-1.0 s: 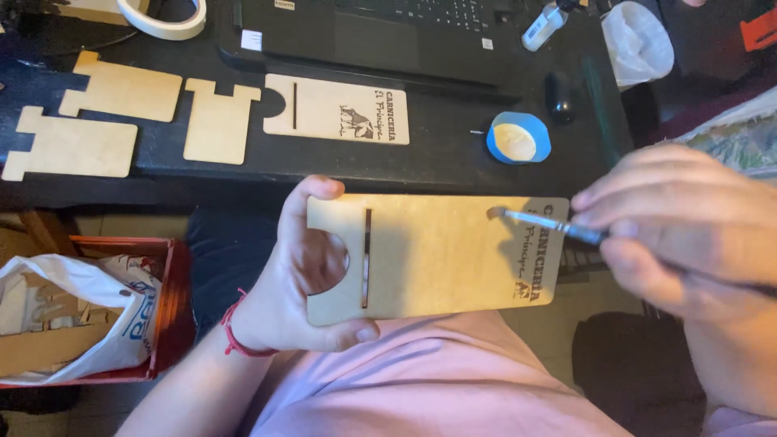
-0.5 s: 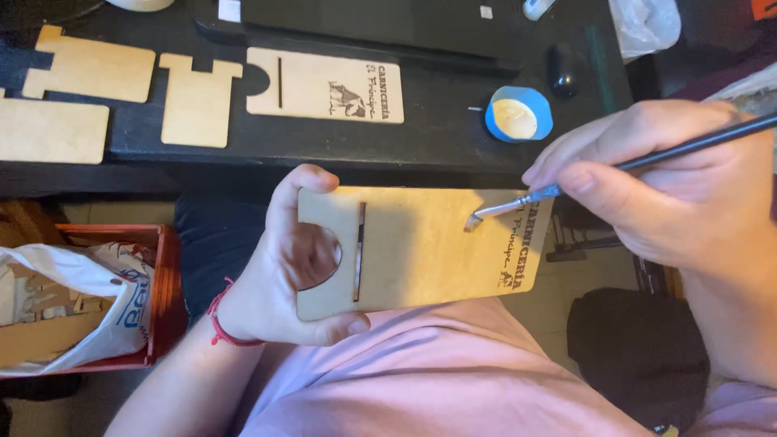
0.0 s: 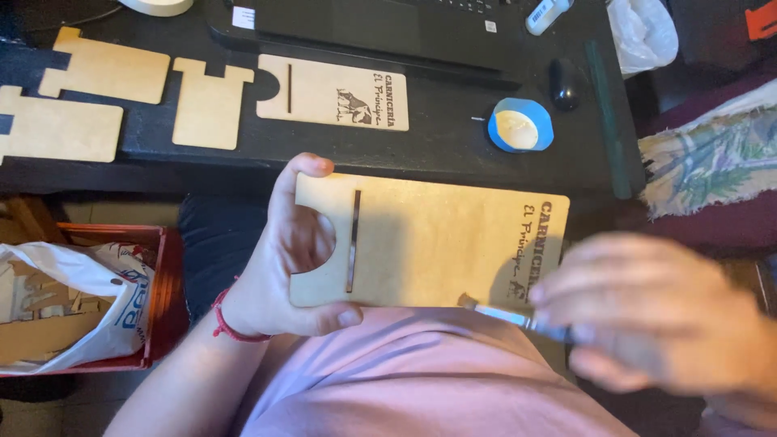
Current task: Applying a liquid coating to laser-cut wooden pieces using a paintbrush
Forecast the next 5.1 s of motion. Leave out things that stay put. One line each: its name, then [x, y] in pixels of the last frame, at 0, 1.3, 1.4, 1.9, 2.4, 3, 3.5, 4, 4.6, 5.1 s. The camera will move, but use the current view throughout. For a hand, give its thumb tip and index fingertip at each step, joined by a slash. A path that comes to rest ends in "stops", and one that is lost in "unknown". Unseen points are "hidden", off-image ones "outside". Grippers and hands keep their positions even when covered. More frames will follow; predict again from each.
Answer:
engraved wooden panel with slot: [427, 244] [421, 244] [420, 244] [422, 249] [409, 229] [409, 240] [416, 233] [413, 229] [413, 231] [399, 223]
dark-handled paintbrush: [571, 334] [563, 248] [568, 230] [521, 330] [538, 318] [520, 233] [489, 279] [496, 307] [490, 304] [539, 252]
left hand: [357, 311]/[328, 169] [364, 316]/[343, 177] [362, 316]/[341, 178] [359, 321]/[349, 178] [345, 310]/[316, 163] [362, 321]/[339, 170] [375, 325]/[347, 167] [372, 331]/[349, 167] [371, 339]/[344, 171] [306, 328]/[313, 138]
right hand: [571, 346]/[559, 315] [574, 265]/[576, 259] [576, 255]/[565, 241] [532, 332]/[543, 312] [548, 342]/[541, 314] [537, 267]/[518, 240] [498, 291]/[485, 260] [491, 329]/[481, 297] [483, 315]/[471, 294] [726, 201]/[688, 173]

